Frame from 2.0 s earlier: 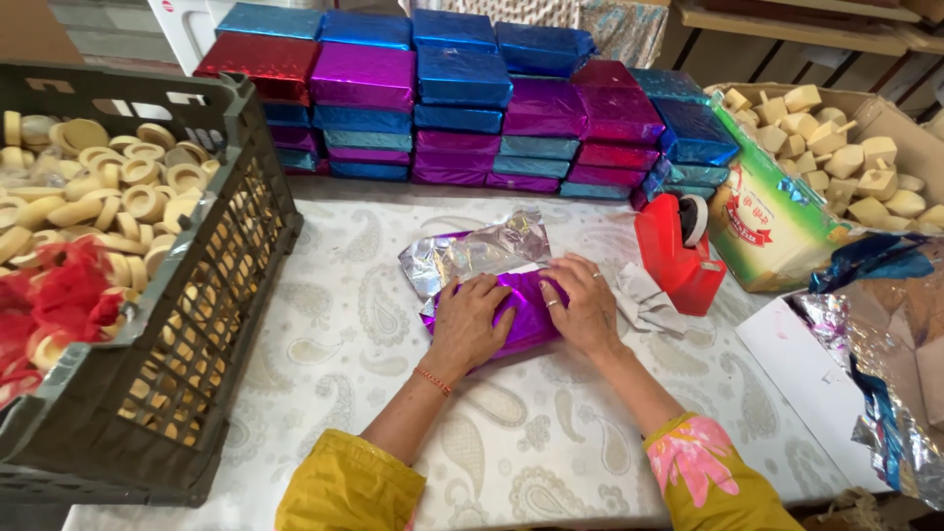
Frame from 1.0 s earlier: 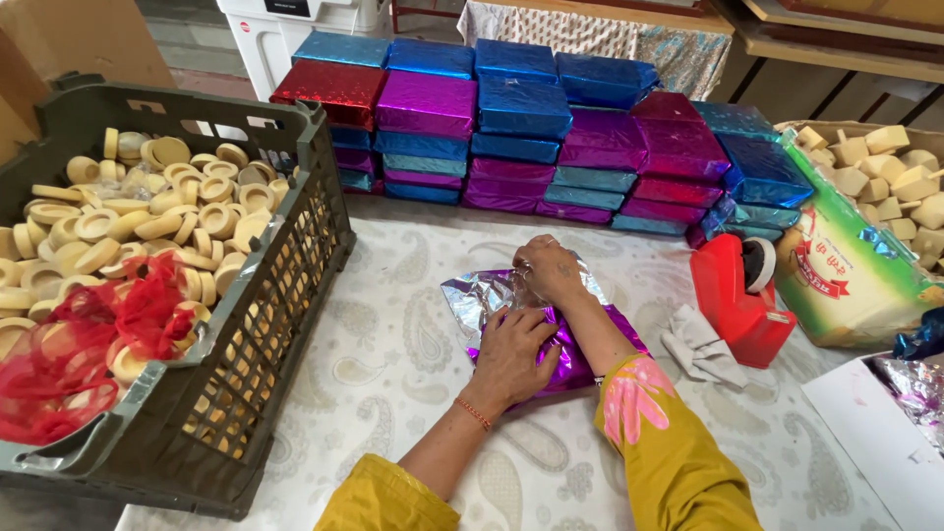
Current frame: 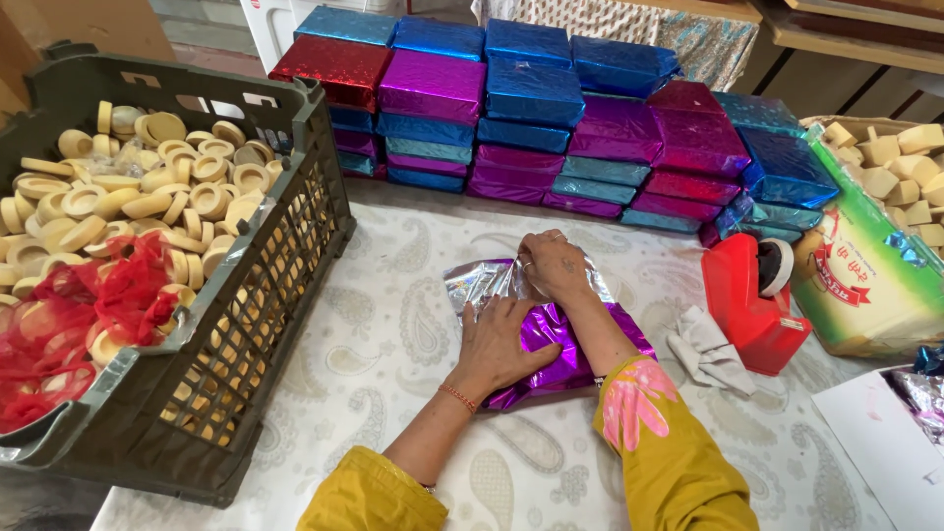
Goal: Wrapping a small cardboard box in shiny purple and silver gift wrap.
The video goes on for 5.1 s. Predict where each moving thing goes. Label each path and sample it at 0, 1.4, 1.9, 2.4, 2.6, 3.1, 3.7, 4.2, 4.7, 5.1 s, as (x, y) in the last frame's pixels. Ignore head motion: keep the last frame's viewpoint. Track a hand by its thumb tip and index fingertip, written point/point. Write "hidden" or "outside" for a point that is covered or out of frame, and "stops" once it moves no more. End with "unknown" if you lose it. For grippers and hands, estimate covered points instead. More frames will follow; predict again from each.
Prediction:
left hand: (558, 352)/(528, 303) (557, 351)/(529, 305) (558, 350)/(530, 304) (557, 349)/(528, 302) (557, 350)/(529, 303) (559, 350)/(529, 302) (559, 349)/(527, 301) (541, 323)/(517, 290) (535, 323)/(513, 278) (535, 326)/(511, 299)
right hand: (524, 257)/(526, 253) (513, 260)/(518, 255) (517, 267)/(510, 256) (516, 271)/(508, 262) (513, 271)/(508, 261) (512, 263)/(513, 255) (514, 258)/(513, 254) (516, 267)/(509, 257) stops

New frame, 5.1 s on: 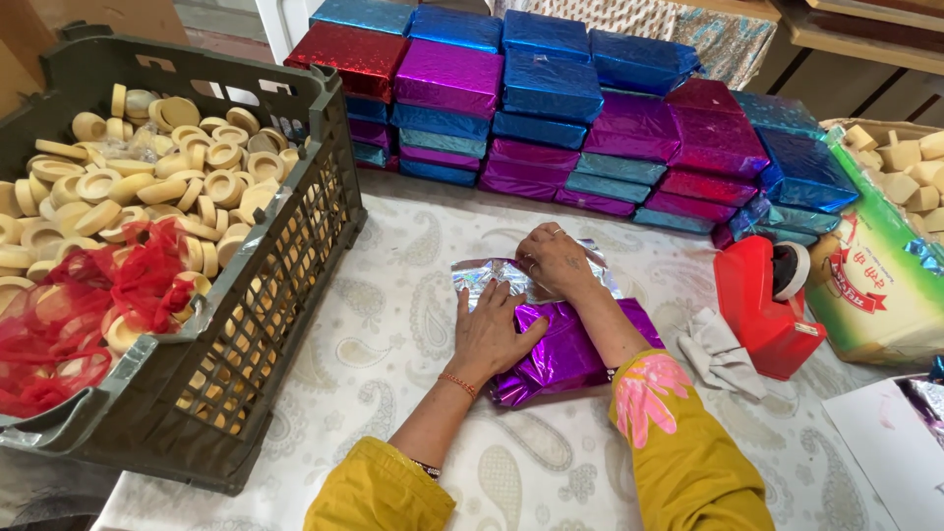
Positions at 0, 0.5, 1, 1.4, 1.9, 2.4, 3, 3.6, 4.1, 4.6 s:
purple and silver gift wrap sheet: (553, 319) (552, 317) (553, 316) (554, 319) (555, 318) (550, 311) (553, 319) (568, 344) (562, 365) (576, 398)
left hand: (545, 324)/(521, 295) (544, 324)/(521, 296) (544, 324)/(520, 294) (542, 319)/(516, 282) (539, 314)/(529, 270) (567, 346)/(558, 318) (561, 343)/(560, 302) (566, 339)/(583, 316) (619, 460)/(647, 457) (632, 496)/(646, 482)
right hand: (524, 264)/(521, 257) (519, 256)/(521, 248) (532, 242)/(527, 235) (533, 237)/(529, 231) (534, 237)/(529, 229) (538, 234)/(534, 225) (600, 283)/(601, 271) (641, 295)/(634, 285) (647, 302)/(632, 302) (588, 354)/(582, 327)

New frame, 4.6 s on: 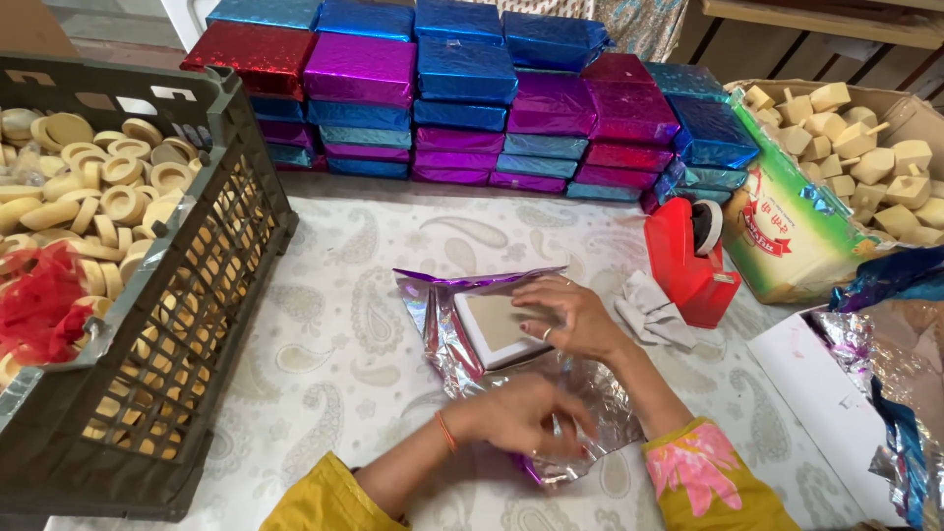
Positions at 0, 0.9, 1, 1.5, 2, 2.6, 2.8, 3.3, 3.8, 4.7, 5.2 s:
purple and silver gift wrap sheet: (516, 372) (517, 384) (516, 385) (514, 386) (516, 387) (518, 386) (521, 385) (530, 387) (535, 379) (523, 372) (528, 372)
small white cardboard box: (509, 323) (503, 322) (502, 322) (504, 326) (504, 327) (503, 326) (505, 327) (520, 329) (537, 332) stops
left hand: (574, 455)/(588, 441) (473, 283)/(470, 269) (483, 296)/(471, 269) (481, 298)/(469, 272) (483, 302)/(472, 277) (449, 284)/(448, 244) (462, 278)/(461, 271) (501, 316)/(500, 312) (509, 333)/(506, 321) (508, 353)/(500, 325) (510, 356)/(499, 329)
right hand: (527, 329)/(519, 303) (503, 336)/(494, 288) (502, 336)/(495, 288) (503, 358)/(494, 292) (505, 362)/(497, 295) (503, 362)/(495, 295) (502, 362)/(498, 292) (507, 360)/(524, 276) (563, 291)/(572, 270) (566, 312)/(556, 302) (564, 306)/(558, 292)

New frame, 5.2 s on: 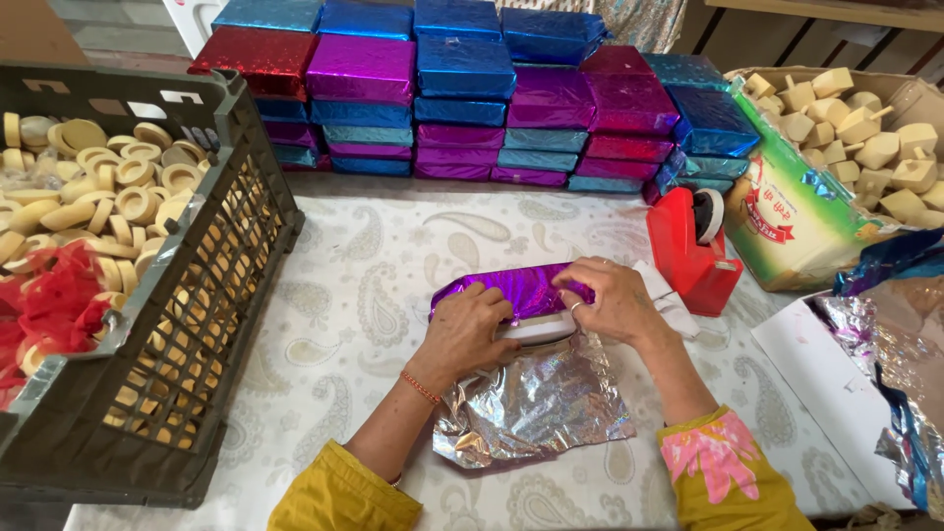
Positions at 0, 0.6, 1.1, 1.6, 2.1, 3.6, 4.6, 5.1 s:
purple and silver gift wrap sheet: (531, 363) (510, 355) (520, 367) stops
small white cardboard box: (534, 324) (513, 332) (511, 331) (510, 330) (510, 330) (531, 328) (514, 330) (507, 334)
left hand: (513, 347)/(501, 321) (469, 312)/(478, 293) (446, 313)/(460, 266) (435, 291)/(436, 286) (461, 308)/(443, 257) (504, 353)/(507, 308) (500, 351)/(500, 317) (534, 457)/(515, 426)
right hand: (565, 297)/(559, 283) (526, 359)/(522, 304) (521, 357)/(521, 302) (521, 356)/(519, 302) (521, 355)/(522, 302) (571, 285)/(577, 271) (535, 329)/(530, 315) (546, 335)/(529, 318)

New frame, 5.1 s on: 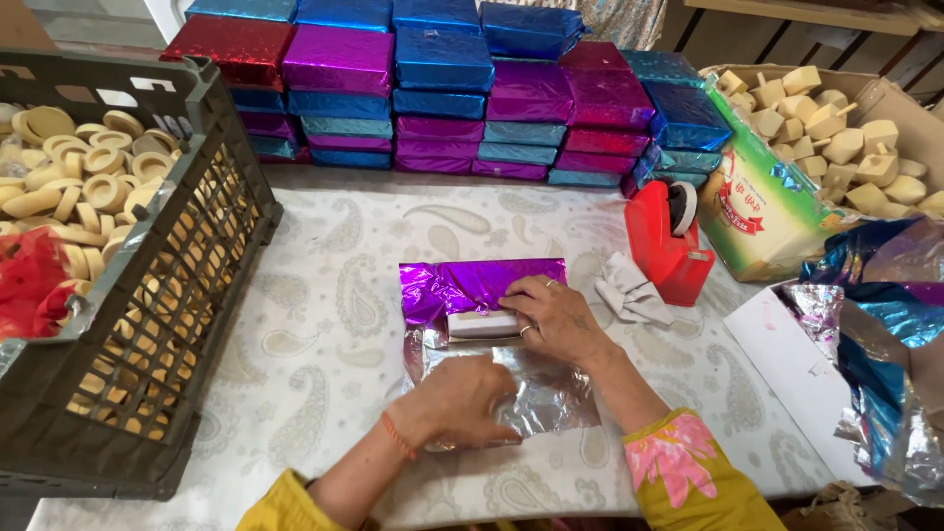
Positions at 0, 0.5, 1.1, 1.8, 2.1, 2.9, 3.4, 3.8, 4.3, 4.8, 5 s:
purple and silver gift wrap sheet: (494, 351) (494, 357) (494, 354) (497, 341) (496, 309) (488, 300) stops
left hand: (510, 440)/(492, 410) (497, 457)/(488, 441) (501, 448)/(489, 442) (497, 379)/(496, 379) (497, 303)/(496, 300) (479, 261)/(475, 261) stops
right hand: (522, 321)/(505, 305) (524, 321)/(505, 306) (527, 322)/(504, 305) (521, 309)/(507, 288) (524, 301)/(513, 285) (527, 291)/(519, 272) (576, 323)/(556, 305) (557, 358)/(544, 328) (567, 338)/(563, 329) (585, 294)/(587, 288) (586, 251)/(593, 250)

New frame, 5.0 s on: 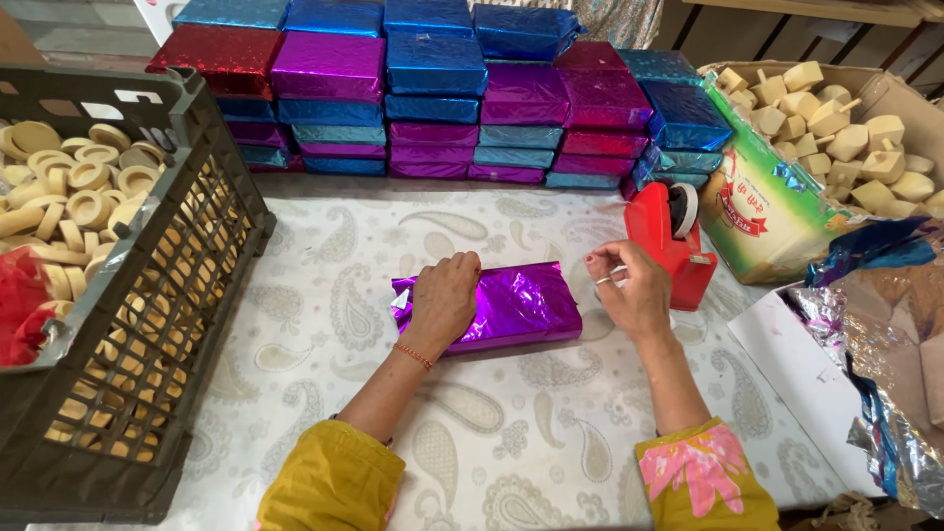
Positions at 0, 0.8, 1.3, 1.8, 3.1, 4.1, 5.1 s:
purple and silver gift wrap sheet: (490, 308) (471, 322) (498, 316) (501, 307) (510, 285) (509, 283) (516, 289)
left hand: (476, 273)/(474, 274) (455, 298)/(445, 272) (478, 308)/(450, 278) (484, 314)/(457, 289) (482, 315)/(505, 274) (489, 318)/(506, 287) (484, 319)/(507, 291)
right hand: (588, 256)/(596, 254) (512, 317)/(516, 299) (518, 298)/(520, 277) (488, 363)/(496, 310) (548, 319)/(523, 300) (540, 315)/(532, 301) (578, 294)/(574, 266)

